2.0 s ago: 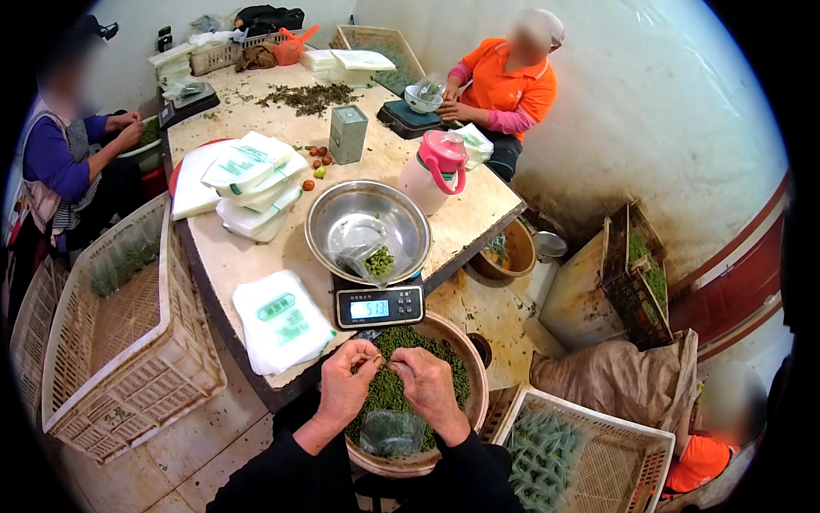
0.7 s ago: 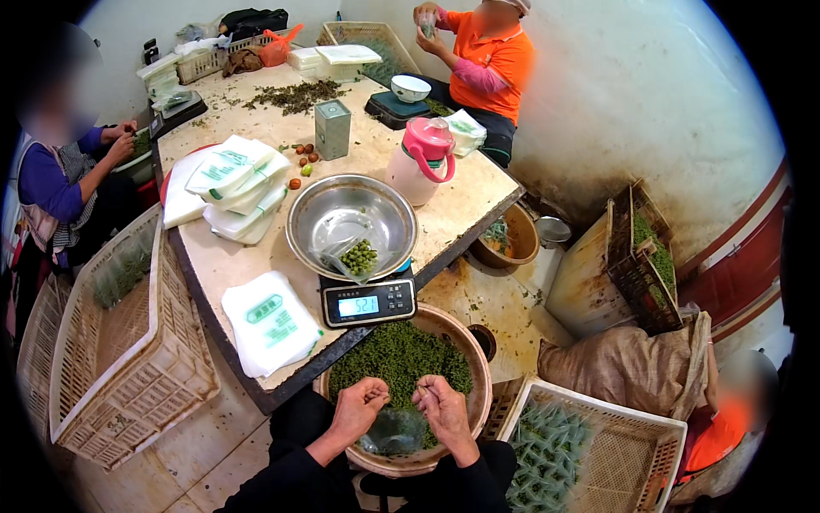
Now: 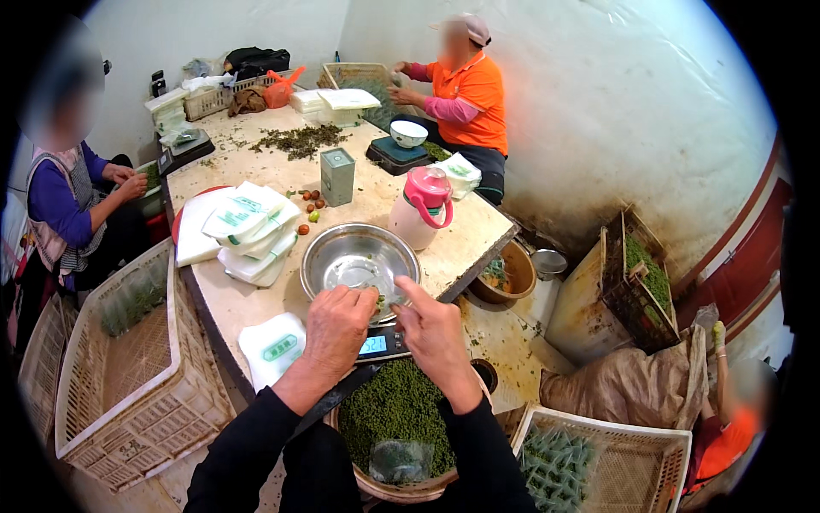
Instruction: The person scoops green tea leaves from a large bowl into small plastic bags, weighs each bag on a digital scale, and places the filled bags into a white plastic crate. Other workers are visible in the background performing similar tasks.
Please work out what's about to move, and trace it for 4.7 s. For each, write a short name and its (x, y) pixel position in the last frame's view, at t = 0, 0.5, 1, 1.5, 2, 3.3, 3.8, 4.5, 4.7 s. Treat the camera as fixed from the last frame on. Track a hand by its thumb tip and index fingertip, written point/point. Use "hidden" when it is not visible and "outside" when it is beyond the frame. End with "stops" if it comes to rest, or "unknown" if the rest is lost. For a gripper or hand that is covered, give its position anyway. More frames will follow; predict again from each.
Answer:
left hand: (366, 308)/(372, 298) (367, 450)/(376, 441) (384, 439)/(379, 413) (385, 433)/(377, 411) (388, 425)/(386, 404) (373, 402)/(374, 403) (380, 435)/(389, 426) (345, 438)/(350, 421) (336, 430)/(339, 414)
right hand: (403, 311)/(397, 292) (381, 421)/(381, 422) (406, 423)/(402, 412) (413, 401)/(412, 399) (421, 412)/(418, 412) (418, 405)/(414, 407) (404, 305)/(401, 291) (455, 331)/(448, 296) (417, 315)/(401, 294)

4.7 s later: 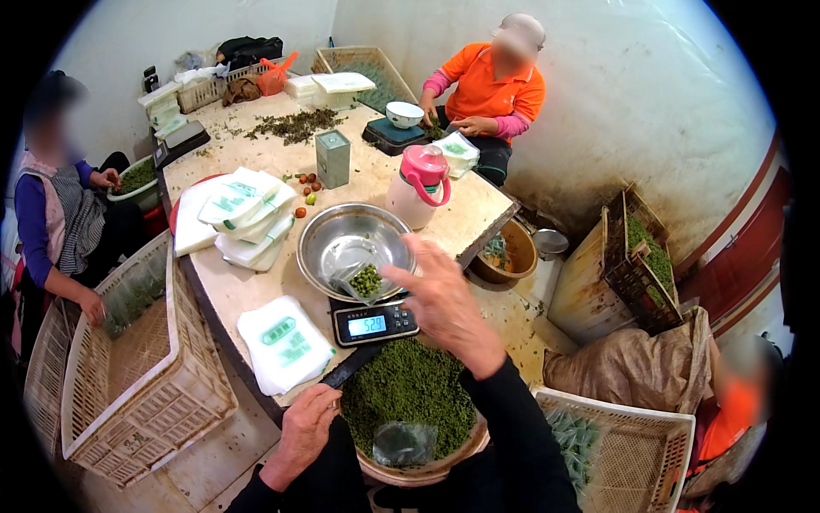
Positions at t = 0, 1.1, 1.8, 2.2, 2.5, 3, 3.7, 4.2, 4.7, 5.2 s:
small clear plastic bag of green buds: (361, 281) (380, 383) (452, 437) (610, 509) outside hidden hidden hidden hidden hidden
small clear plastic bag: (404, 444) (404, 444) (404, 444) (404, 444) (404, 444) (408, 441) (408, 447) (394, 422) (399, 419) (385, 413)
left hand: (336, 413)/(338, 396) (396, 382)/(395, 350) (484, 422)/(480, 423) (518, 427)/(544, 402) (430, 406)/(435, 396) (400, 460)/(391, 446) (381, 443)/(385, 442) (400, 443)/(397, 441) (385, 437)/(384, 434) (392, 433)/(396, 414)
right hand: (413, 292)/(395, 271) (404, 368)/(405, 364) (464, 447)/(468, 443) outside outside (423, 430)/(431, 427) (418, 444)/(425, 405) (410, 435)/(410, 424) (416, 430)/(421, 422) (417, 427)/(432, 407)

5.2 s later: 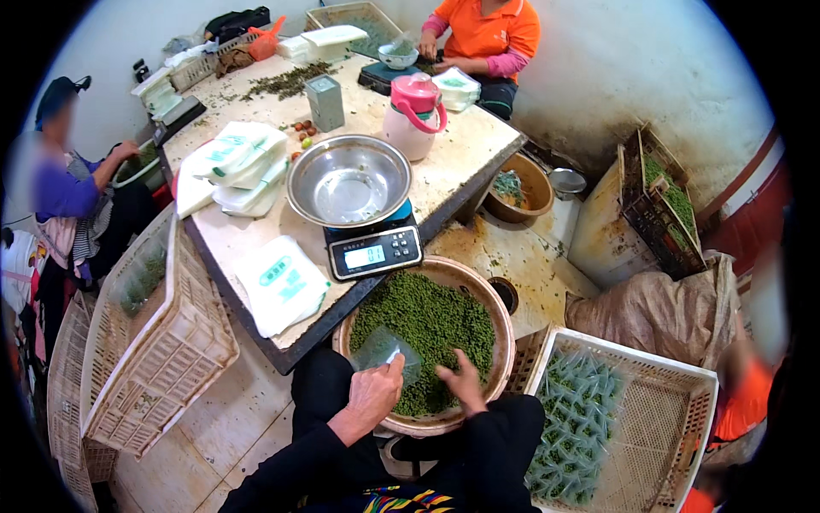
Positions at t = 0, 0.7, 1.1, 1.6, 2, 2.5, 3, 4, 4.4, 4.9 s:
small clear plastic bag: (386, 355) (401, 344) (395, 344) (395, 353) (394, 353) (406, 352) (414, 356) (424, 366) (416, 368) (429, 311)
left hand: (396, 377)/(398, 357) (401, 347)/(399, 338) (411, 361)/(411, 354) (419, 353)/(417, 356) (423, 357)/(425, 350) (417, 349)/(422, 343) (416, 351)/(424, 349) (419, 358)/(421, 356) (400, 365)/(397, 364) (398, 289)/(395, 283)
right hand: (426, 372)/(442, 350) (432, 367)/(439, 346) (428, 363)/(442, 340) (426, 366)/(437, 337) (427, 364)/(437, 344) (432, 362)/(434, 351) (432, 361)/(441, 343) (418, 359)/(419, 336) (421, 361)/(425, 351) (430, 351)/(434, 335)

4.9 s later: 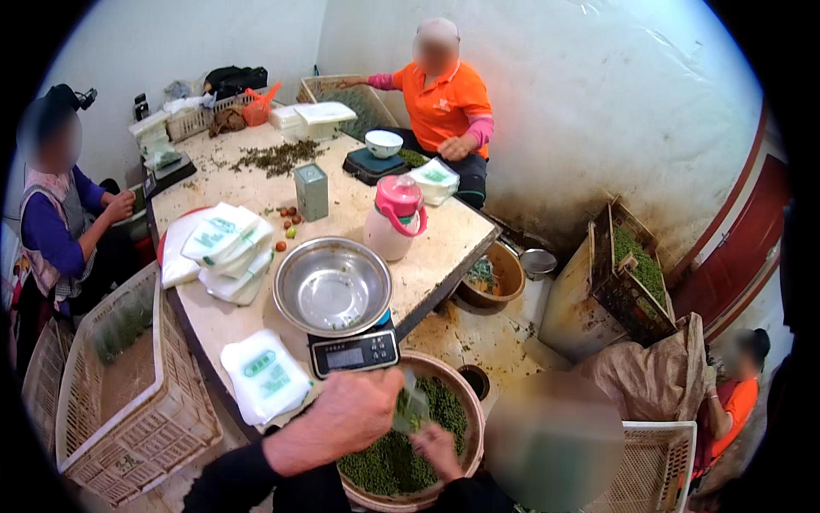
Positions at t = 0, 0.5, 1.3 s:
small clear plastic bag: (410, 405) (348, 305) (345, 302)
left hand: (386, 396)/(384, 391) (331, 294)/(337, 269) (394, 459)/(397, 458)
right hand: (409, 437)/(412, 423) (388, 455)/(390, 454) (402, 455)/(403, 445)

